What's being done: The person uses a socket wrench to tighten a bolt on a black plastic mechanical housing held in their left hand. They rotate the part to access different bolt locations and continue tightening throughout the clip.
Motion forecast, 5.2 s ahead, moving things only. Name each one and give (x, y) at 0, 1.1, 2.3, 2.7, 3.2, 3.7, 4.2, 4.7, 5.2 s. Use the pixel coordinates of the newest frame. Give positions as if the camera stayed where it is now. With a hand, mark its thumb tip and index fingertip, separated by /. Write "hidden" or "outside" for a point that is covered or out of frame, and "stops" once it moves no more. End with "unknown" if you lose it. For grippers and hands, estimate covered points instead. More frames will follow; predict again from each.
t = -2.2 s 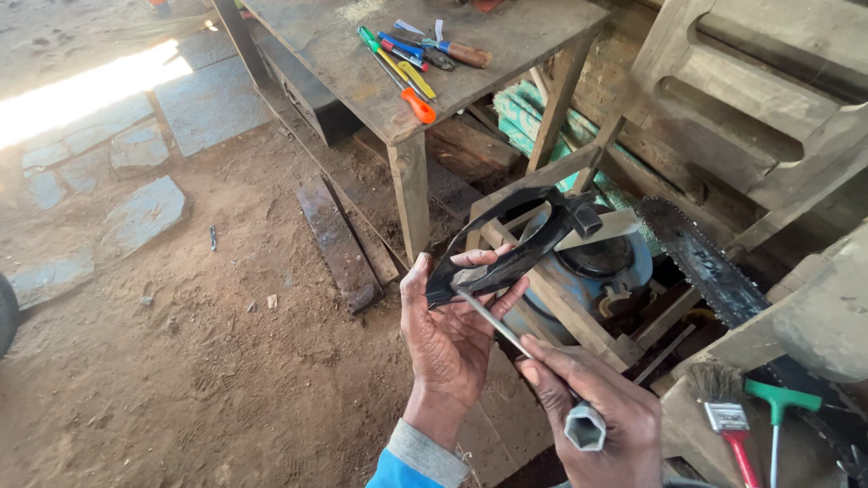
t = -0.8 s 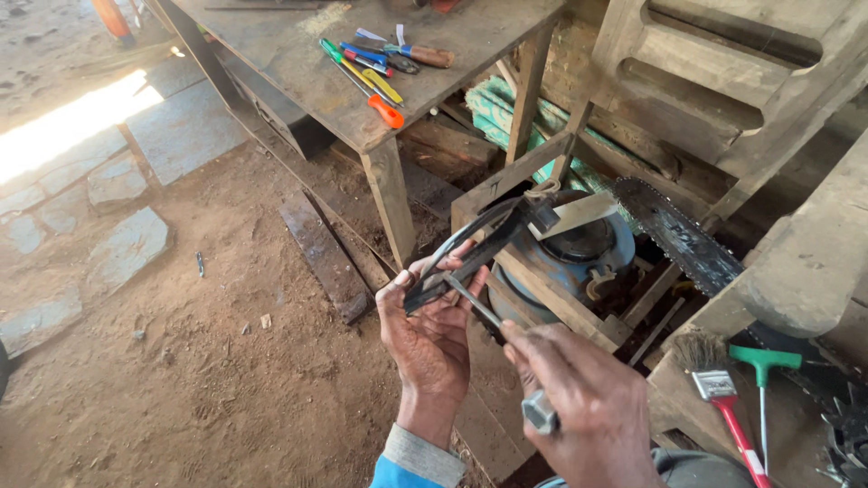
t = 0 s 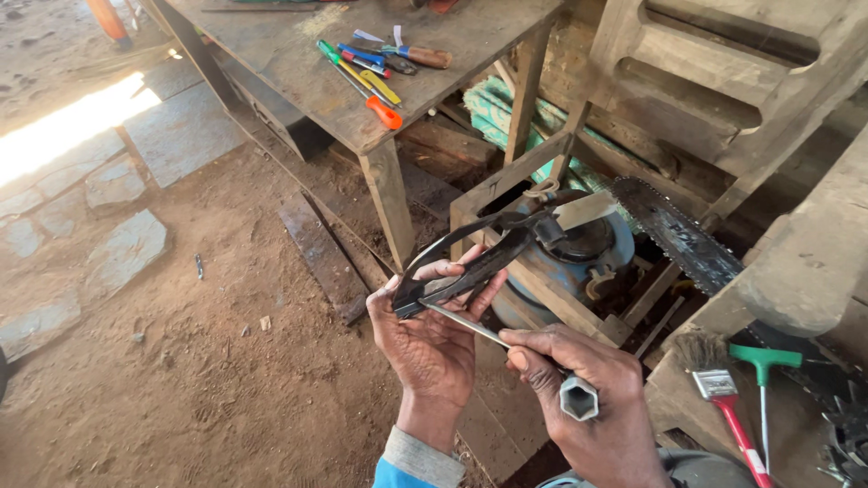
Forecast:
black plastic ring-shaped housing: (475, 266) (470, 264) (468, 261) (465, 257) (482, 233) (496, 230) (503, 243) (488, 258) (479, 258)
metal T-shaped socket wrench: (513, 350) (498, 364) (504, 373) (515, 363) (562, 319) (574, 320) (554, 329) (552, 350) (540, 357)
left hand: (369, 286)/(444, 271) (371, 290)/(445, 269) (372, 296)/(438, 268) (382, 294)/(429, 269) (395, 270)/(439, 267) (425, 267)/(460, 273) (442, 277)/(459, 270) (425, 288)/(457, 266) (418, 296)/(447, 281)
right hand: (512, 356)/(508, 330) (515, 372)/(504, 357) (513, 375)/(505, 366) (516, 377)/(509, 360) (552, 324)/(553, 301) (571, 326)/(566, 312) (566, 330)/(559, 316) (547, 355)/(555, 349) (546, 356)/(541, 354)

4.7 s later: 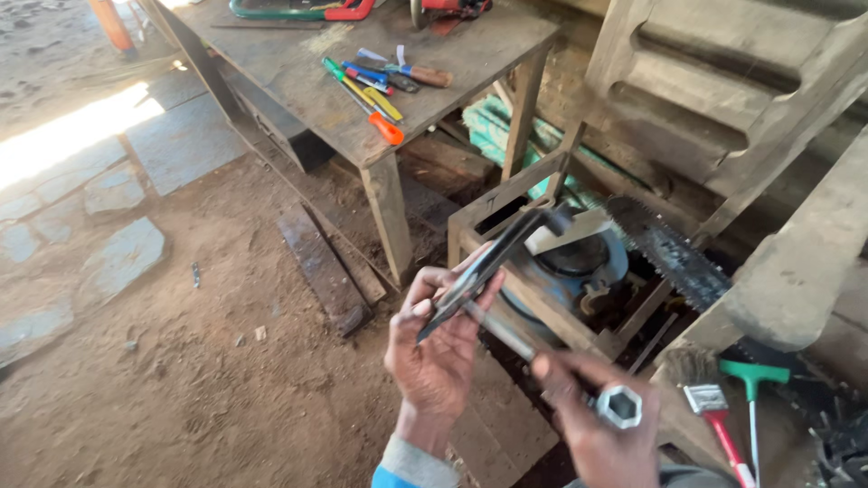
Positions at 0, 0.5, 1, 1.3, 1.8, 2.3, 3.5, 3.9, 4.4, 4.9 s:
black plastic ring-shaped housing: (483, 271) (474, 272) (485, 272) (488, 265) (475, 247) (527, 278) (531, 260) (434, 289) (412, 325) (413, 339)
metal T-shaped socket wrench: (542, 361) (531, 368) (557, 352) (537, 356) (537, 364) (601, 343) (558, 318) (476, 324) (525, 370) (511, 382)
left hand: (423, 300)/(453, 279) (415, 307)/(443, 293) (426, 305)/(456, 285) (428, 298)/(462, 278) (433, 282)/(465, 276) (550, 323)/(509, 285) (538, 358)/(506, 266) (430, 270)/(437, 253) (388, 274)/(396, 243) (388, 281)/(388, 253)
right hand: (538, 365)/(546, 360) (537, 366)/(533, 365) (545, 356)/(539, 349) (542, 361)/(543, 344) (550, 349)/(555, 310) (602, 349)/(607, 321) (530, 297)/(530, 277) (469, 372)/(467, 331) (529, 368)/(519, 353) (517, 378)/(507, 368)

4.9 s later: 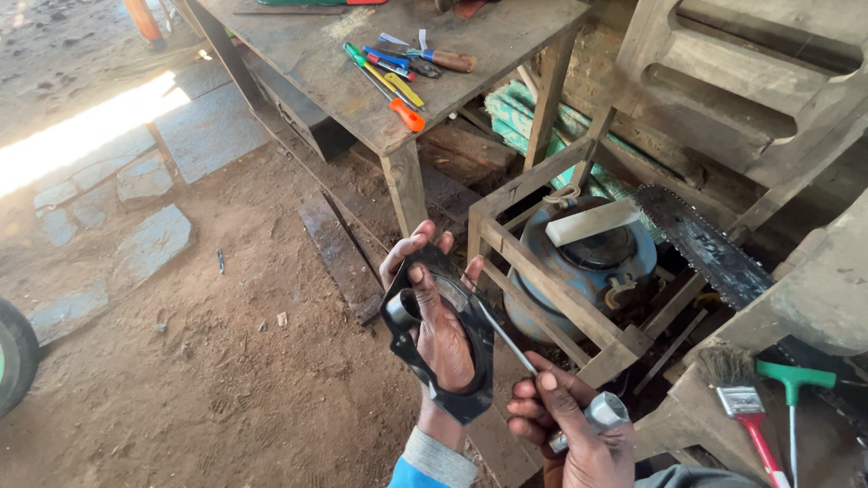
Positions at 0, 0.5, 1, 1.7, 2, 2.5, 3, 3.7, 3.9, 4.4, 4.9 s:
black plastic ring-shaped housing: (442, 332) (441, 334) (447, 338) (458, 335) (456, 332) (461, 333) (450, 332) (458, 330) (449, 327) (447, 328) (450, 320)
metal T-shaped socket wrench: (542, 380) (531, 377) (530, 379) (517, 369) (520, 381) (516, 366) (517, 368) (520, 355) (504, 342) (513, 349) (514, 345)
left hand: (417, 270)/(416, 241) (407, 273)/(412, 241) (417, 274)/(418, 242) (433, 271)/(435, 236) (434, 271)/(430, 231) (445, 283)/(444, 232) (436, 268)/(437, 230) (445, 268)/(452, 230) (438, 266)/(450, 237) (425, 273)/(451, 237) (421, 269)/(466, 248)
right hand: (550, 376)/(538, 364) (534, 375)/(526, 360) (535, 380)/(526, 363) (526, 392)/(526, 365) (530, 405)/(529, 380) (527, 396)/(524, 378) (531, 381)/(522, 369) (532, 385)/(527, 367) (529, 380)/(519, 345) (533, 386)/(524, 348) (531, 397)/(525, 339)

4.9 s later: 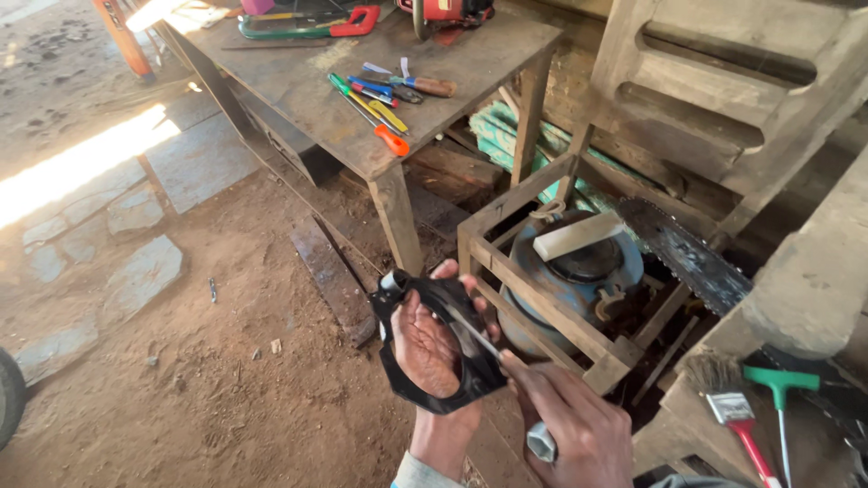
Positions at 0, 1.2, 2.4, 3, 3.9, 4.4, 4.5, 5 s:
black plastic ring-shaped housing: (437, 339) (437, 328) (428, 330) (429, 313) stops
metal T-shaped socket wrench: (502, 361) (484, 391) (473, 378) (469, 356) (475, 371) stops
left hand: (406, 289)/(450, 267) (427, 289)/(434, 264) (414, 286)/(427, 254) (419, 282)/(435, 254) (418, 285)/(434, 255) (417, 290)/(434, 262) (416, 291)/(431, 261) (418, 289)/(446, 263)
right hand: (522, 413)/(512, 354) (497, 430)/(497, 401) (484, 425)/(483, 385) (487, 430)/(485, 369) (500, 430)/(492, 382) (487, 424)/(481, 370) (487, 441)/(481, 379) (494, 421)/(487, 368)

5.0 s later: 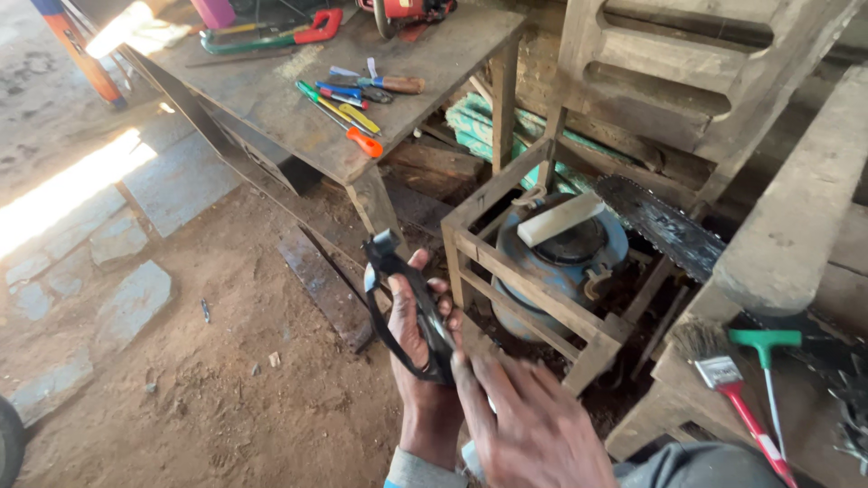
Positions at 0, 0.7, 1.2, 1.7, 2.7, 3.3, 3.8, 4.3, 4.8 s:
black plastic ring-shaped housing: (410, 309) (417, 305) (418, 305) (440, 309) (865, 131) outside outside outside outside
metal T-shaped socket wrench: (453, 352) (512, 330) (673, 228) outside outside outside outside outside outside
left hand: (393, 283)/(421, 255) (395, 279)/(420, 253) (408, 273)/(443, 251) (444, 268)/(487, 247) outside outside outside outside outside
right hand: (479, 404)/(468, 354) (532, 360)/(510, 322) (671, 239)/(668, 210) outside outside outside outside outside outside

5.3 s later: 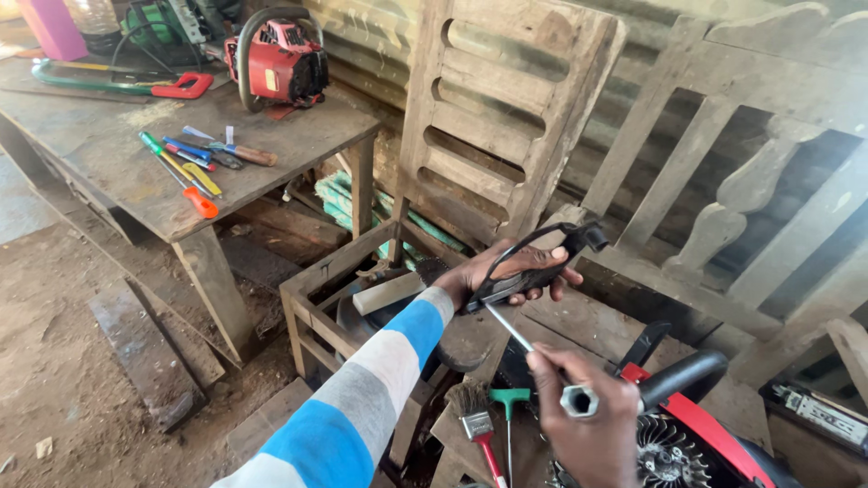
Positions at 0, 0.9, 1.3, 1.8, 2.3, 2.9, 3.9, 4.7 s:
metal T-shaped socket wrench: (534, 352) (566, 337) (556, 339) (573, 346) (570, 340) (576, 342) (541, 356) (545, 350)
right hand: (537, 361)/(543, 353) (556, 346)/(561, 333) (556, 347)/(553, 343) (565, 344)/(566, 351) (569, 343)/(567, 343) (577, 342)/(574, 347) (542, 360)/(540, 354) (547, 361)/(545, 358)

